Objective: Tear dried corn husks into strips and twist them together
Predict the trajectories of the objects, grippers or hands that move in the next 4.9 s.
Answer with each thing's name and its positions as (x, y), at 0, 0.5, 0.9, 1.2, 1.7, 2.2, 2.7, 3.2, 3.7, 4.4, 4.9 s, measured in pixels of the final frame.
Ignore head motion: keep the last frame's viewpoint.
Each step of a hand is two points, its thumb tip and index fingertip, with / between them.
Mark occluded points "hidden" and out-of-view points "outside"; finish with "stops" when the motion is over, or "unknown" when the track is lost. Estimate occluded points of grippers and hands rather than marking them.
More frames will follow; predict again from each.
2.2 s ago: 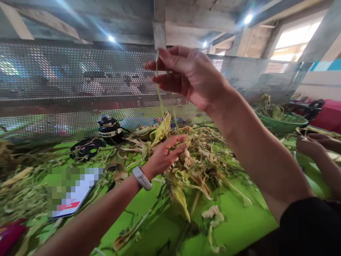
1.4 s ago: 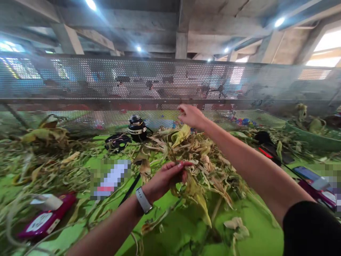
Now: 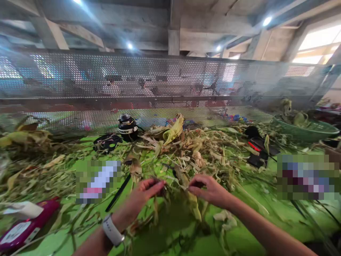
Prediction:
twisted corn husk strips: (166, 185) (137, 156) (124, 146) (146, 146) (163, 147) (187, 165) (186, 152) (154, 166) (165, 165) (170, 165) (171, 172)
left hand: (165, 181)/(166, 182) (134, 151)/(136, 150) (114, 132)/(116, 130) (146, 143)/(145, 142) (162, 157)/(159, 155) (190, 169)/(190, 165) (189, 150)/(186, 150) (152, 170)/(155, 165) (162, 170)/(160, 165) (167, 171)/(167, 164) (168, 173)/(170, 173)
right hand: (187, 191)/(186, 192) (190, 163)/(190, 163) (194, 107)/(198, 110) (192, 107)/(196, 110) (192, 120)/(194, 123) (225, 142)/(226, 148) (203, 170)/(202, 170) (198, 172)/(186, 170) (174, 166)/(175, 172) (169, 171)/(169, 174) (175, 170)/(176, 173)

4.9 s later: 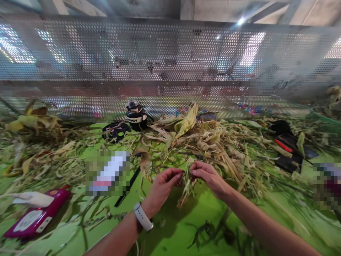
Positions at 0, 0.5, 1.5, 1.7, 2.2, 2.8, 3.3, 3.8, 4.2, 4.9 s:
twisted corn husk strips: (186, 173) (185, 173) (183, 175) (184, 174) (186, 179) (184, 178) (191, 188) (183, 179) (182, 172) (181, 171)
left hand: (183, 174)/(184, 174) (185, 180)/(177, 170) (184, 180)/(187, 171) (180, 176)/(185, 171) (182, 178)/(188, 177) (183, 179)/(185, 178) (181, 198)/(191, 193) (178, 181)/(180, 180) (182, 177)/(181, 174) (178, 174)/(180, 173)
right hand: (191, 171)/(191, 175) (193, 174)/(193, 177) (186, 187)/(182, 186) (186, 186)/(182, 185) (185, 191)/(183, 193) (190, 181)/(188, 184) (197, 174)/(195, 177) (194, 197)/(187, 197) (191, 186)/(187, 186) (194, 173)/(191, 175)

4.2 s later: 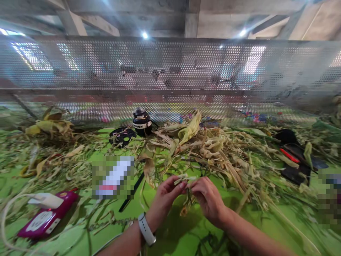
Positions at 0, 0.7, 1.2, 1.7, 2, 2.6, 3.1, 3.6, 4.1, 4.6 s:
black-handled scissors: hidden hidden hidden hidden hidden hidden hidden hidden (198, 170) (203, 165)
twisted corn husk strips: (185, 180) (184, 179) (184, 179) (188, 179) (185, 176) (164, 163) (165, 163) (164, 162) (165, 164) (163, 161)
left hand: (185, 185)/(184, 181) (182, 181)/(184, 181) (187, 185)/(183, 180) (182, 182)/(180, 187) (181, 178)/(180, 177) (163, 164)/(161, 162) (164, 164)/(163, 163) (163, 163)/(162, 163) (164, 163)/(164, 164) (161, 162)/(161, 159)
right hand: (194, 194)/(190, 194) (197, 181)/(194, 183) (190, 184)/(189, 183) (194, 173)/(195, 174) (198, 168)/(198, 170) (200, 174)/(196, 172) (204, 164)/(202, 165) (196, 162)/(194, 159) (205, 174)/(203, 166) (206, 163)/(205, 167)

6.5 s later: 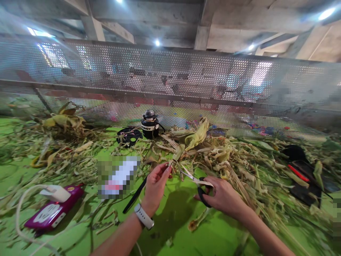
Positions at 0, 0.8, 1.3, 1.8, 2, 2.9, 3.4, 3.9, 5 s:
black-handled scissors: (199, 186) (200, 186) (201, 184) (202, 190) (202, 190) (198, 196) (201, 195) (201, 194) (182, 219)
twisted corn husk strips: (174, 166) (177, 167) (176, 167) (176, 168) (176, 168) (174, 168) (175, 170) (177, 171) (252, 125)
husk stalk with orange end: (199, 220) (210, 230) (209, 233) (208, 235) (208, 234) (209, 235) (214, 236) (211, 235) (214, 223)
left hand: (172, 169)/(171, 165) (174, 171)/(173, 167) (173, 171)/(172, 167) (172, 171)/(172, 167) (173, 170)/(172, 167) (171, 170)/(169, 166) (173, 172)/(170, 167) (175, 173)/(172, 169) (244, 134)/(251, 124)
right hand: (196, 195)/(203, 192) (197, 196)/(206, 197) (197, 193)/(208, 199) (197, 201)/(210, 202) (198, 201)/(211, 202) (199, 209)/(208, 208) (199, 208)/(212, 207) (200, 205)/(211, 206) unknown

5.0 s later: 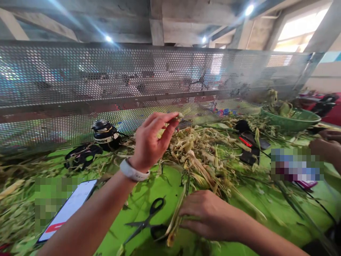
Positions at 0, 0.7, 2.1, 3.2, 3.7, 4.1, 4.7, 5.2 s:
pale yellow corn husk strip: hidden hidden (186, 168) (185, 168) (149, 172) (158, 175) (159, 185) (159, 179)
left hand: (175, 126)/(179, 115) (175, 197)/(178, 185) (133, 187)/(135, 187) (126, 179)/(123, 182) (126, 175)/(129, 175) (145, 187)/(145, 192) (150, 197)/(150, 205) (147, 190)/(151, 190)

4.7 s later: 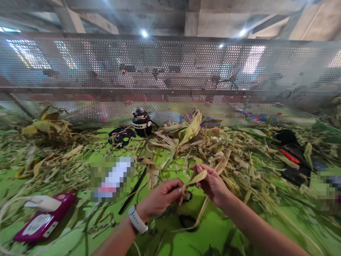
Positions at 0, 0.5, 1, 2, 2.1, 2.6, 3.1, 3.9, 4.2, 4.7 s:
pale yellow corn husk strip: (194, 179) (193, 173) (182, 194) (182, 178) (183, 175) (187, 176) (163, 188) (168, 179) (168, 178) (172, 181)
left hand: (186, 188)/(183, 196) (181, 180)/(182, 181) (181, 180)/(180, 184) (180, 178)/(178, 181) (179, 177)/(178, 180) (183, 179)/(180, 178) (183, 184)/(183, 189) (178, 178)/(179, 174) (178, 177)/(177, 175) (182, 185)/(182, 181)
right hand: (197, 167)/(192, 171) (194, 173)/(195, 175) (181, 210)/(175, 210) (189, 179)/(194, 188) (191, 174)/(194, 186) (198, 169)/(201, 180) (177, 203)/(172, 200) (178, 196)/(185, 191) (181, 194)/(184, 199) (189, 180)/(189, 186)

